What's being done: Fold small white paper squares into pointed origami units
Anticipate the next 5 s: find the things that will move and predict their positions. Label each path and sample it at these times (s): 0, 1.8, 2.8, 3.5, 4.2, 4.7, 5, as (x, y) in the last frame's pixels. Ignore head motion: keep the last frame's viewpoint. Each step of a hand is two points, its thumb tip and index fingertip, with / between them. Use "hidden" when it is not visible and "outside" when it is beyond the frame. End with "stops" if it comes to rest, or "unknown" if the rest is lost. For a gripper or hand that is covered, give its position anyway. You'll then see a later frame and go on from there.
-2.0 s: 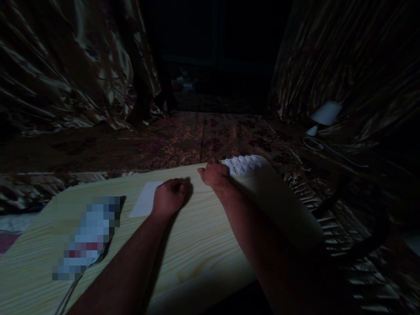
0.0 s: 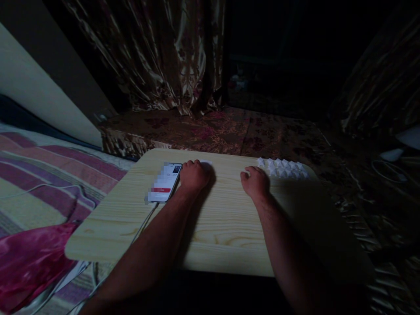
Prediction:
white paper square: (205, 166) (224, 163) (228, 168) (229, 172) (228, 173) (223, 171) (224, 172)
left hand: (210, 171)/(199, 167) (222, 161)/(221, 154) (221, 160)/(221, 151) (224, 161)/(222, 153) (223, 160)/(222, 159) stops
right hand: (245, 172)/(245, 169) (241, 159)/(240, 158) (230, 163)/(233, 164) (233, 162)/(230, 160) (227, 166)/(231, 163) stops

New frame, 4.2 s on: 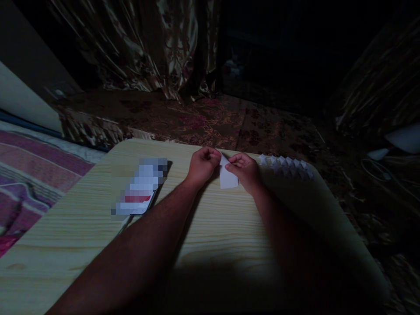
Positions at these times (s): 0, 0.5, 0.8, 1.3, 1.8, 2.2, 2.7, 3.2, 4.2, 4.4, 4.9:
white paper square: (227, 174) (222, 172) (222, 173) (223, 171) (223, 170) (221, 164) (222, 166) (223, 168) (224, 175) (227, 171) (226, 171)
left hand: (221, 157)/(219, 157) (222, 156)/(221, 159) (221, 155)/(221, 157) (227, 165)/(227, 155) (229, 162)/(224, 161) (223, 154)/(220, 156) (224, 155)/(220, 158) (226, 158)/(223, 159) (231, 169)/(228, 165) stops
right hand: (226, 165)/(231, 161) (227, 164)/(229, 164) (225, 167)/(229, 164) (227, 165)/(232, 155) (228, 164)/(230, 156) (223, 169)/(226, 157) (224, 165)/(227, 157) (227, 163)/(231, 161) (232, 163)/(235, 164) stops

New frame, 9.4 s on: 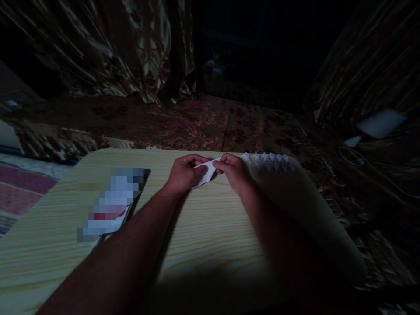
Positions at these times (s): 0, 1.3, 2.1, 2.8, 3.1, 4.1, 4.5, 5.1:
left hand: (209, 167)/(208, 162) (207, 165)/(206, 160) (207, 166)/(206, 160) (208, 166)/(207, 161) (209, 167)/(208, 162) (207, 165)/(205, 160) (205, 165)/(204, 159) (203, 163)/(201, 157)
right hand: (214, 162)/(220, 165) (215, 162)/(215, 164) (214, 161)/(215, 164) (213, 161)/(220, 166) (218, 158)/(222, 162) (210, 164)/(215, 168) (208, 165)/(213, 170) (205, 168)/(210, 173)

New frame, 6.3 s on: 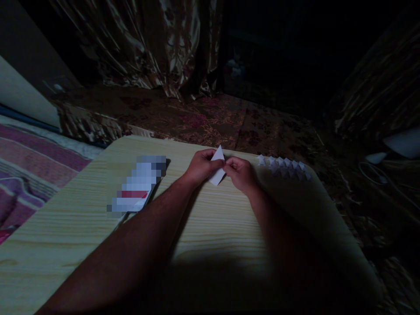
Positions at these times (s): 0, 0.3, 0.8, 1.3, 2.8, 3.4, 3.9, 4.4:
white paper square: (218, 166) (216, 169) (214, 170) (213, 174) (223, 167) (220, 172) stops
left hand: (224, 163)/(223, 159) (223, 165)/(223, 161) (221, 161)/(219, 159) (211, 148)/(211, 149) (226, 164)/(225, 154) (223, 162)/(225, 158) stops
right hand: (224, 166)/(226, 170) (222, 167)/(224, 172) (221, 167)/(223, 171) (222, 171)/(224, 174) (229, 160)/(231, 161) stops

